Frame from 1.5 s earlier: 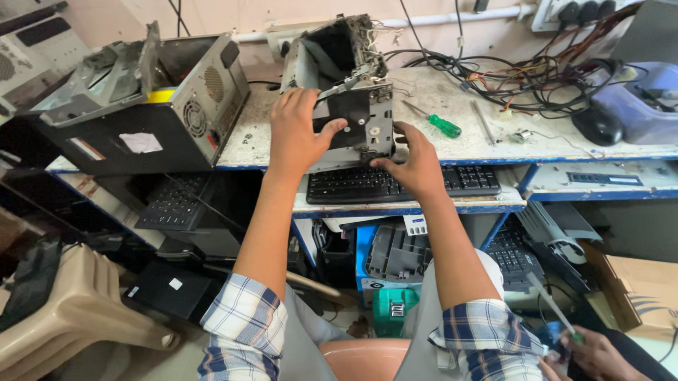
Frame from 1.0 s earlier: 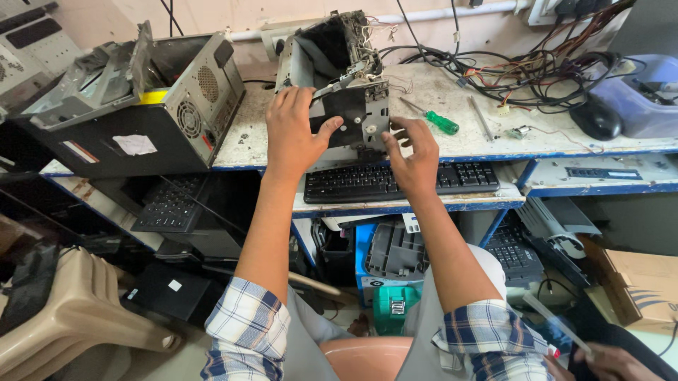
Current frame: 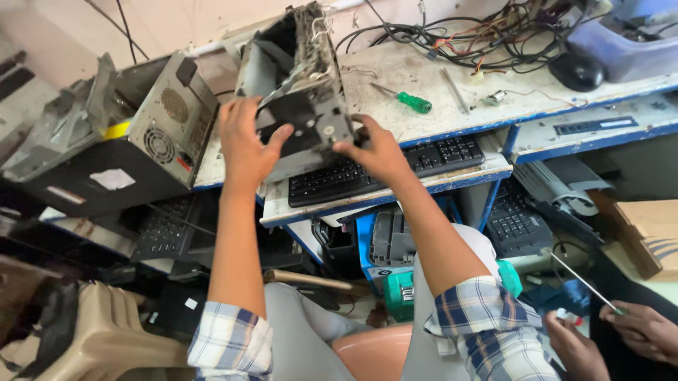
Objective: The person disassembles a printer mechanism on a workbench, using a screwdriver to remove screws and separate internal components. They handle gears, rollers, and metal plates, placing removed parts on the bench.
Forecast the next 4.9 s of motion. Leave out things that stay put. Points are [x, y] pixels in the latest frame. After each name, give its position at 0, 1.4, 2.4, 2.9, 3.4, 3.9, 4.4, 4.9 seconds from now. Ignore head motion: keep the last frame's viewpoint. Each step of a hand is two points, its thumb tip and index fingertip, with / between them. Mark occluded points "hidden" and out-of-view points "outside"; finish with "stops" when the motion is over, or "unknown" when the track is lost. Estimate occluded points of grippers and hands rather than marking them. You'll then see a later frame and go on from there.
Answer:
perforated metal side plate: [307, 120] [312, 119] [320, 114] [318, 115] [313, 118] [316, 118] stops
left hand: [293, 128]/[262, 100] [274, 142]/[236, 91] [277, 150]/[258, 147] stops
right hand: [335, 149]/[353, 118] [355, 140]/[360, 113] [361, 130]/[369, 110] [361, 135]/[363, 114] [341, 156]/[355, 108] [350, 131]/[356, 101] [363, 117]/[365, 103] [365, 119]/[368, 107]

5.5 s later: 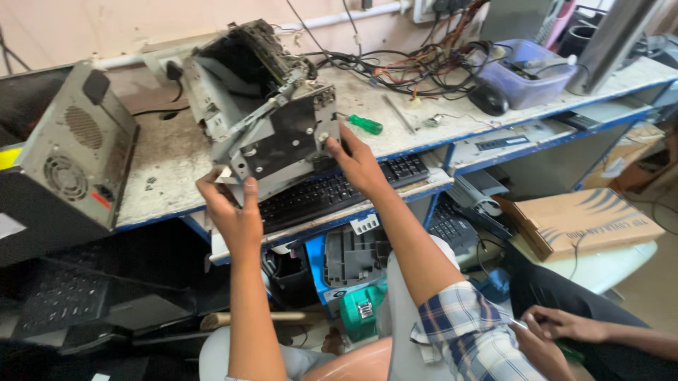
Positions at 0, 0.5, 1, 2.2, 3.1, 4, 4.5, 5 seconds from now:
perforated metal side plate: [286, 135] [290, 138] [292, 135] [291, 137] [295, 141] [301, 145] [308, 158] [320, 185]
left hand: [254, 179]/[224, 172] [252, 178]/[226, 173] [253, 175]/[227, 172] [259, 188]/[226, 173] [272, 192]/[239, 153] [268, 190]/[240, 152] [271, 195]/[246, 165] [264, 203]/[257, 194]
right hand: [330, 141]/[331, 120] [330, 141]/[331, 124] [333, 147]/[330, 125] [336, 141]/[331, 128] [331, 143]/[337, 110] [296, 184]/[352, 114] [305, 184]/[354, 126] [327, 177]/[357, 140]

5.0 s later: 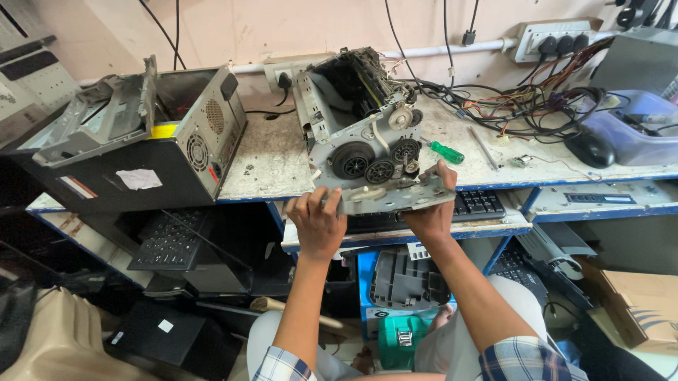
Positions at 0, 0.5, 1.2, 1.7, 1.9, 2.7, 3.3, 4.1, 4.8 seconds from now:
perforated metal side plate: [394, 196] [402, 205] [411, 213] [409, 223] [406, 221] [407, 213] stops
large white gear: [368, 194] [373, 201] [381, 207] [372, 210] [372, 197] [374, 142] stops
left hand: [339, 202]/[338, 191] [355, 220]/[346, 205] [362, 196]/[363, 191] [392, 228]/[375, 201] [384, 204]/[376, 196] [385, 146]/[371, 129] [388, 139]/[365, 120] [394, 162]/[392, 144] [387, 160]/[385, 142]
right hand: [400, 192]/[440, 161] [409, 198]/[438, 173] [419, 204]/[453, 181] [412, 207]/[441, 189] [413, 207]/[442, 189] [415, 203]/[451, 180] [412, 206]/[444, 182] stops

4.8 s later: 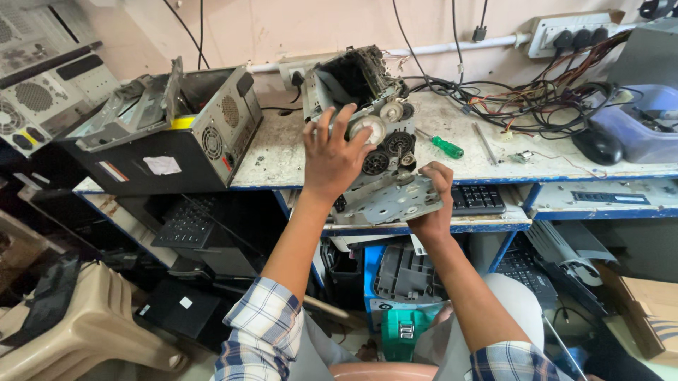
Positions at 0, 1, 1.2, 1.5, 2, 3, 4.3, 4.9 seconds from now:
perforated metal side plate: [390, 200] [392, 190] [378, 195] [373, 191] [366, 191] [365, 192] [364, 188] [370, 202]
left hand: [372, 148]/[368, 131] [343, 207]/[312, 184] [344, 202]/[331, 189] [342, 197]/[328, 198] [337, 198]/[324, 185] [337, 200]/[325, 189] [338, 197]/[326, 185] [335, 199]/[322, 194]
right hand: [403, 191]/[426, 169] [398, 195]/[426, 161] [390, 198]/[415, 166] [397, 192]/[408, 159] [401, 189]/[395, 166] [395, 157]/[398, 149] [396, 145]/[403, 149] [392, 160]/[398, 157]

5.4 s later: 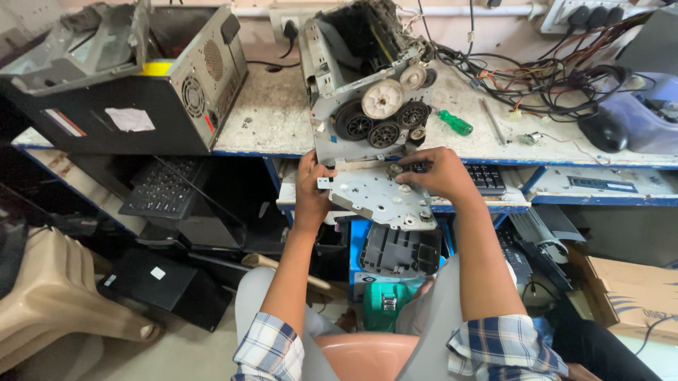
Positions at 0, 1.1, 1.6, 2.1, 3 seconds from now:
small grimy gear: [395, 170] [408, 144] stops
right hand: [399, 181]/[402, 162] [414, 145]/[413, 136] [411, 146]/[413, 134] [412, 144]/[416, 135] [406, 142]/[414, 133]

